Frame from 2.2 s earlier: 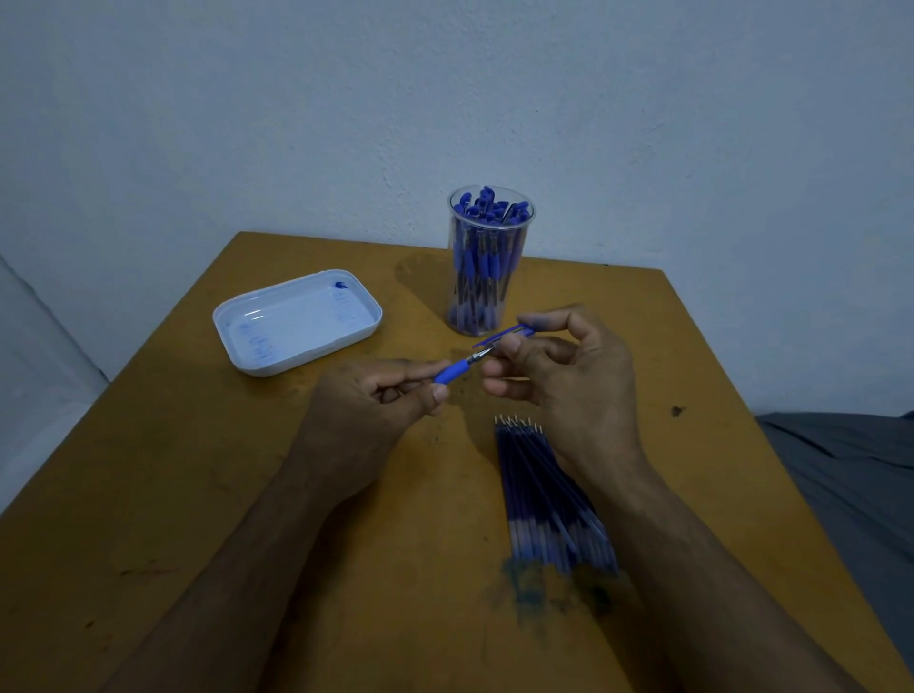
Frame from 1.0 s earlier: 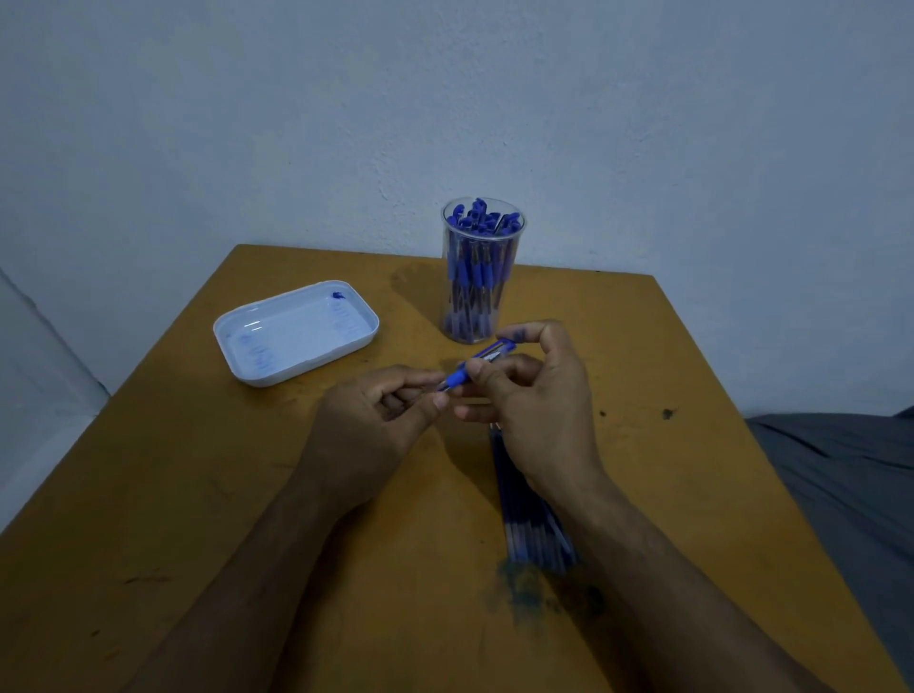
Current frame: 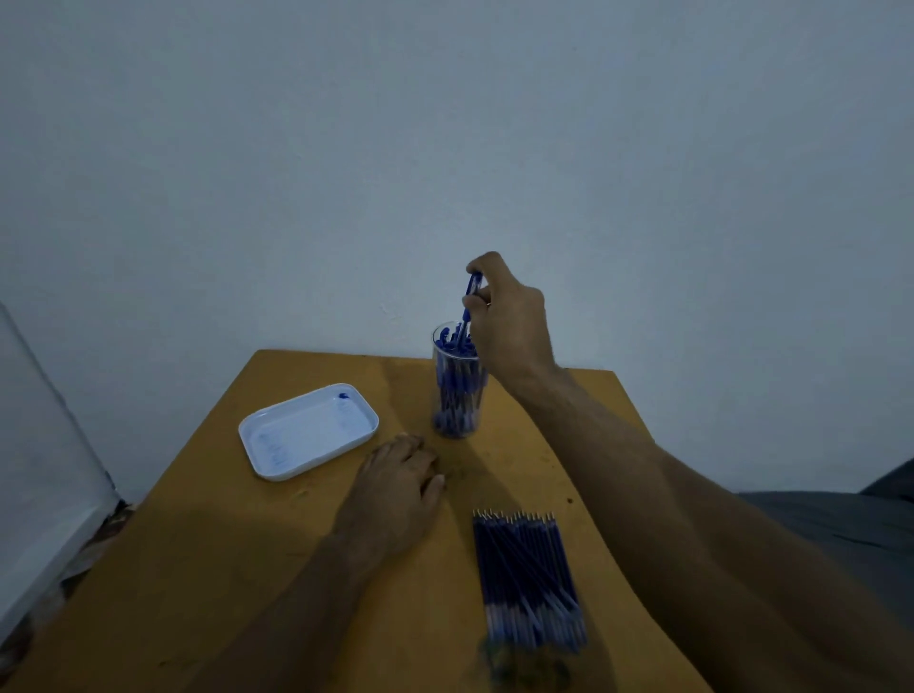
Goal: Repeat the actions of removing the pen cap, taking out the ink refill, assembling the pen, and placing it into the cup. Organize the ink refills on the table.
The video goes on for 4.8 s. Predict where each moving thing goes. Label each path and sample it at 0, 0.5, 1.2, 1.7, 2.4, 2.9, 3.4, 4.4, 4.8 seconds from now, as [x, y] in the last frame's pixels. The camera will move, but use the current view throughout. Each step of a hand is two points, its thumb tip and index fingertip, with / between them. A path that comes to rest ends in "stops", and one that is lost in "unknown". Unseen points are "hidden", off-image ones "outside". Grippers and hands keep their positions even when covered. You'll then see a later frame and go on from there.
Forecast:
blue capped ballpoint pen: [467, 310] [457, 339] hidden hidden hidden hidden hidden hidden hidden
clear cup of blue pens: [458, 381] [458, 381] [463, 378] [498, 360] [521, 334] stops
white plastic tray: [307, 430] [307, 430] [307, 430] [307, 430] [307, 430] [307, 430] [301, 430] [440, 382] [445, 372]
left hand: [439, 471]/[437, 451] [439, 468]/[436, 443] [450, 367]/[422, 324] [490, 345]/[466, 309] [518, 323]/[497, 288] [415, 385]/[395, 349] [287, 469]/[249, 453] [410, 395]/[396, 376] [414, 383]/[401, 364]
right hand: [483, 297]/[473, 275] [463, 341]/[476, 341] [464, 363]/[504, 328] [505, 347]/[534, 317] [532, 323]/[560, 298] [452, 406]/[477, 386] [301, 447]/[353, 413] [465, 399]/[480, 388] [466, 389]/[483, 383]

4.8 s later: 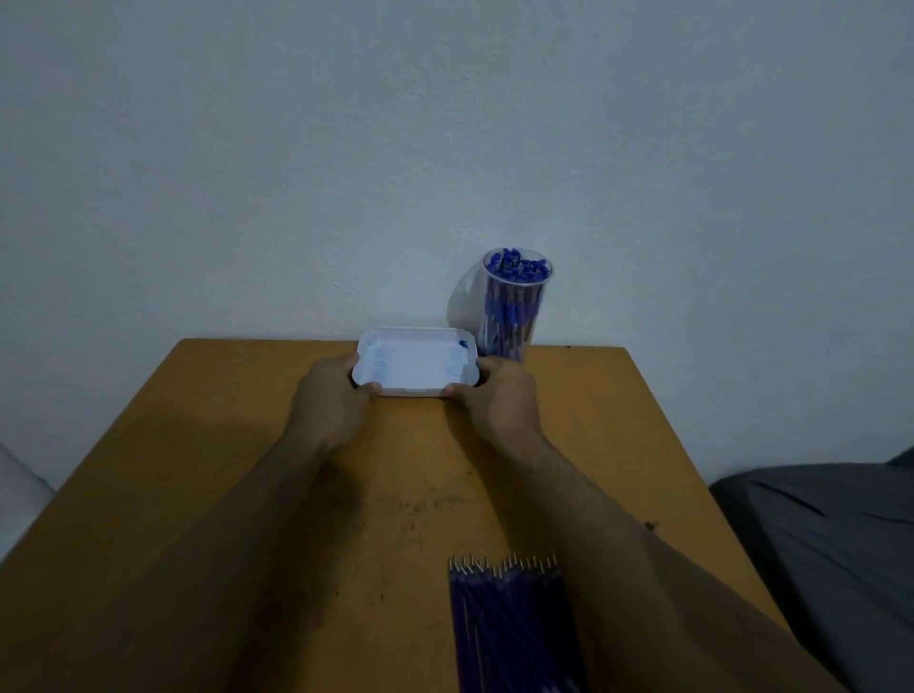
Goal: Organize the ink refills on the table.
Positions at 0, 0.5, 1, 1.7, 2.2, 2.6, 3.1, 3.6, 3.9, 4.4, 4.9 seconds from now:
bunch of blue ink refills: [513, 636] [513, 636] [513, 636] outside outside outside outside [489, 688] [478, 675] [422, 572] [409, 463]
left hand: [375, 379]/[359, 353] [377, 410]/[341, 374] [415, 612]/[400, 555] outside/[460, 622] outside/[470, 622] outside/[471, 623] outside/[470, 620] outside/[472, 623] outside/[462, 610] [418, 631]/[412, 532] [402, 507]/[398, 440]
right hand: [442, 384]/[464, 374] [453, 402]/[479, 367] [535, 546]/[540, 525] outside/[552, 648] outside/[554, 646] outside/[526, 650] outside/[512, 644] outside/[505, 635] outside/[491, 627] [426, 631]/[437, 541] [409, 508]/[422, 452]

